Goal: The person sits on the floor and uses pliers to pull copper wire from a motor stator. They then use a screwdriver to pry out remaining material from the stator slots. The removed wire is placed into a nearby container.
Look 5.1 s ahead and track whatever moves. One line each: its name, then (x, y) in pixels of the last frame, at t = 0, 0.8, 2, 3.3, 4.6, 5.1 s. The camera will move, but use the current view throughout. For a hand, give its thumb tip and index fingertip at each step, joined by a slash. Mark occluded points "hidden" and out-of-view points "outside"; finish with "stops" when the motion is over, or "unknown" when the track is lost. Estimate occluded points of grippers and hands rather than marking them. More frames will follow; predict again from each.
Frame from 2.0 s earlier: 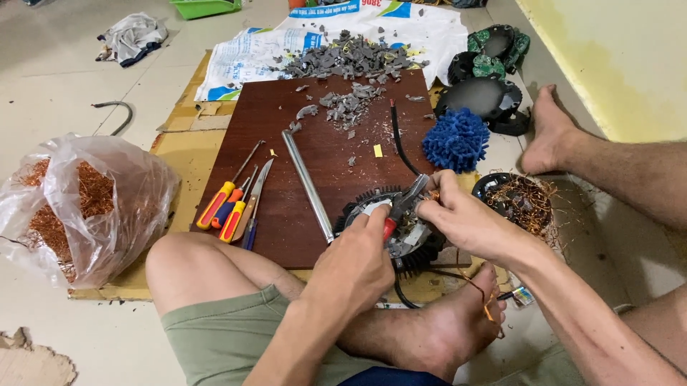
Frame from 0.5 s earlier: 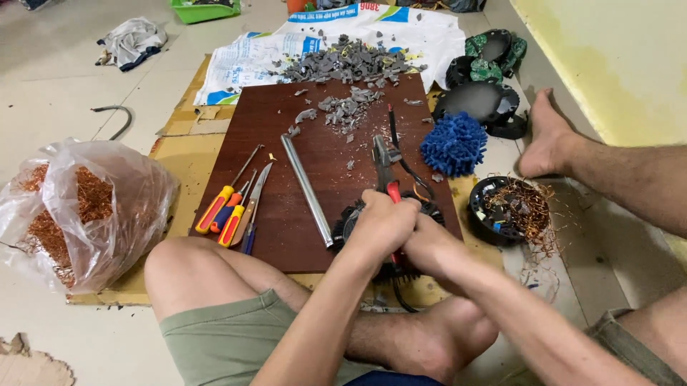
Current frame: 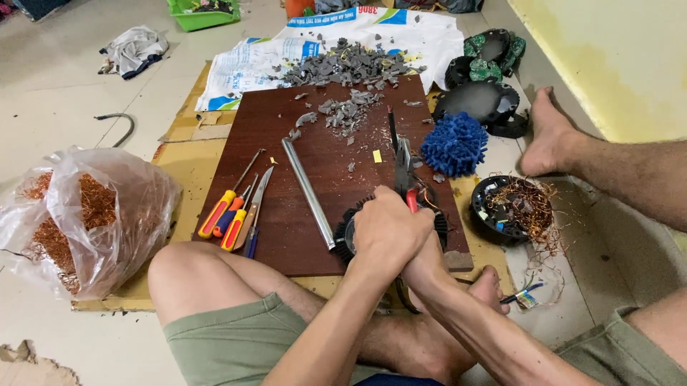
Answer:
red and black pliers: (408, 193) (409, 215) (401, 219) (415, 177) (390, 207) (395, 207)
small copper wire coil: (415, 164) hidden hidden (431, 155) hidden hidden
left hand: (417, 218)/(391, 209) (412, 234)/(403, 229) (415, 236)/(406, 247) (437, 209)/(401, 195) (388, 236)/(394, 231) (404, 223)/(395, 229)
right hand: (332, 249)/(347, 245) (419, 170)/(426, 183) (404, 189)/(414, 200) (383, 223)/(376, 212) (410, 172)/(416, 183) (408, 171)/(418, 208)

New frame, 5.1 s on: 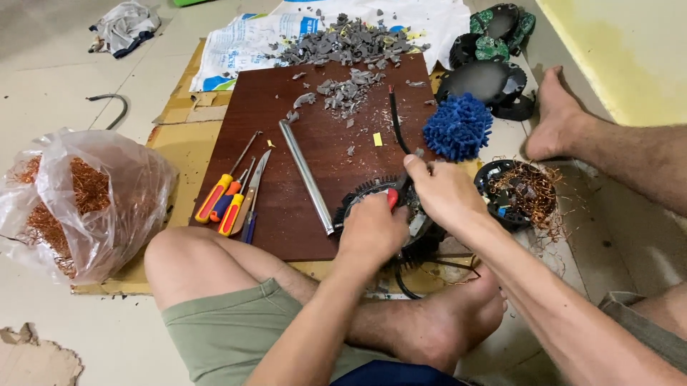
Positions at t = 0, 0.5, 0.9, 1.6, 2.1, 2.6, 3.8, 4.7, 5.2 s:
red and black pliers: (395, 195) (390, 197) (394, 192) (387, 214) (314, 198) (348, 220) (352, 200) (373, 217) (378, 218)
small copper wire coil: hidden (417, 173) (413, 161) (412, 182) (437, 171) (428, 177) (428, 185) (427, 195) (427, 191)
left hand: (404, 211)/(394, 218) (397, 211)/(392, 227) (409, 202)/(409, 218) (397, 215)/(399, 225) (335, 202)/(332, 205) (361, 231)/(352, 221) (345, 228)/(347, 195) (347, 240)/(362, 195) (360, 247)/(358, 216)
right hand: (408, 158)/(418, 196) (426, 163)/(413, 187) (427, 152)/(421, 164) (420, 168)/(417, 176) (451, 159)/(439, 170) (431, 165)/(426, 167) (435, 167)/(427, 168) (439, 178)/(414, 194) (446, 153)/(444, 131)

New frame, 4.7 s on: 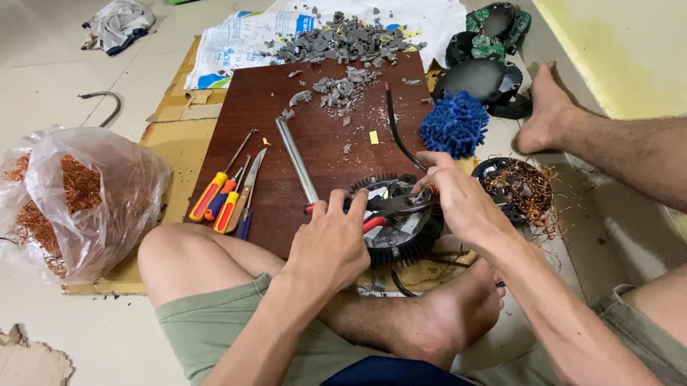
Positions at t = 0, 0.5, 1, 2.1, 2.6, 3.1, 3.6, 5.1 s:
red and black pliers: (371, 214) (376, 216) (376, 202) (385, 194) (387, 197) (388, 179) (397, 157) (292, 195)
small copper wire coil: (426, 193) (426, 189) (418, 179) (411, 179) (413, 174) (407, 153) (417, 140) (434, 164)
left hand: (346, 238)/(361, 193) (358, 245)/(356, 214) (374, 237)/(371, 215) (403, 230)/(385, 199) (381, 232)/(369, 199) (397, 205)/(382, 202) (403, 191)/(390, 179) (303, 211)/(296, 211)
right hand: (437, 176)/(413, 192) (445, 150)/(443, 128) (418, 189)/(422, 178) (398, 190)/(402, 172) (400, 191)/(411, 163) (377, 263)/(368, 241) (352, 209)/(347, 224) (429, 162)/(440, 168)

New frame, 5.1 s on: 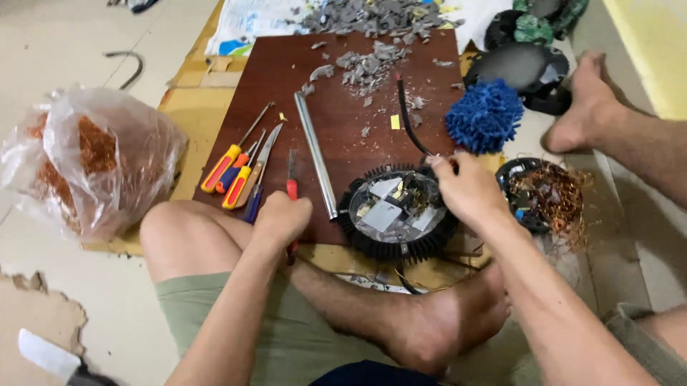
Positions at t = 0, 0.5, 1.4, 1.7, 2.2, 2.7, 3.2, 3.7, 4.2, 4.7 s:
red and black pliers: (292, 193) (306, 198) (291, 210) stops
small copper wire coil: (435, 163) (418, 175) (420, 179) (424, 173) (431, 179) (428, 184) (423, 194) (432, 190) (432, 186) (412, 208)
left hand: (302, 209)/(296, 208) (352, 184)/(344, 183) (409, 194)/(410, 182) (413, 175)/(418, 172) (417, 176)/(415, 198) (400, 194)/(404, 172) (406, 190)/(409, 185) (403, 218)/(398, 220) (385, 202)/(392, 196) (400, 217)/(407, 228)
right hand: (430, 162)/(441, 167) (425, 170)/(414, 164) (422, 188)/(417, 171) (431, 167)/(424, 163) (442, 170)/(432, 177) (435, 171)/(422, 177) (428, 184)/(423, 188) (439, 177)/(441, 181) (432, 173)/(436, 182) (415, 196)/(405, 201)

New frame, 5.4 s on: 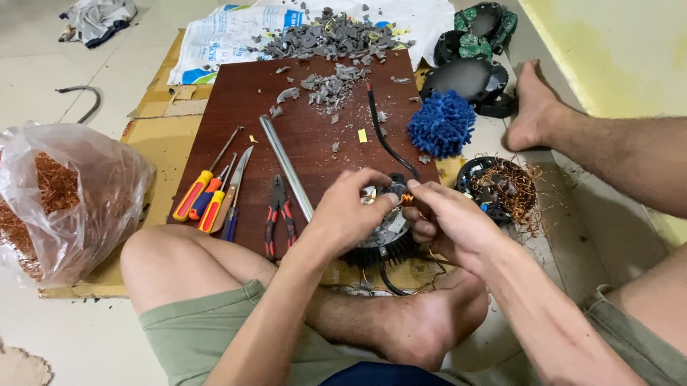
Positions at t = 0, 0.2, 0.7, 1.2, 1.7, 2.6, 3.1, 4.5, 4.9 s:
small copper wire coil: (406, 198) (409, 196) (397, 197) (428, 181) (422, 186) (405, 207) (411, 202) (395, 196) (402, 190)
left hand: (393, 200)/(391, 187) (397, 217)/(395, 198) (386, 191)/(386, 189) (393, 225)/(401, 242) (383, 215)/(385, 235) (388, 220)/(390, 219) (373, 214)/(381, 210) (379, 201)/(387, 200) (376, 199)/(386, 199)
right hand: (412, 180)/(418, 195) (414, 179)/(423, 192) (398, 191)/(403, 205) (435, 167)/(426, 168) (430, 171)/(432, 179) (401, 195)/(411, 206) (408, 187)/(414, 192) (396, 205)/(385, 192) (406, 206)/(388, 184)

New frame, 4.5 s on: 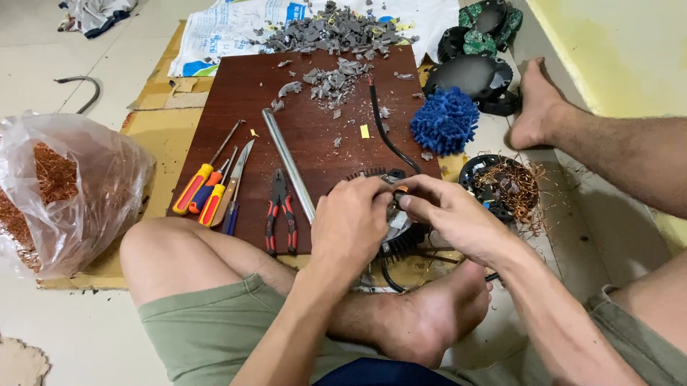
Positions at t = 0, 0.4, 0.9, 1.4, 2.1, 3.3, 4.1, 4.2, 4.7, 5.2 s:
small copper wire coil: (400, 192) (408, 186) (401, 195) (405, 192) (422, 204) (402, 193) (404, 193) (409, 194) (421, 195) (407, 194)
left hand: (385, 196)/(392, 196) (382, 195)/(391, 195) (390, 210)/(388, 207) (392, 205)/(388, 205) (378, 236)/(386, 233) (387, 207)/(396, 200) (386, 187)/(395, 186) (389, 191)/(399, 189) (366, 212)/(363, 207) (417, 210)/(413, 175)
right hand: (401, 201)/(390, 188) (412, 202)/(394, 180) (409, 209)/(392, 186) (406, 202)/(401, 195) (426, 180)/(419, 202) (400, 175)/(406, 197) (412, 177)/(408, 197) (419, 176)/(412, 189) (427, 179)/(428, 191) (413, 177)/(419, 189)

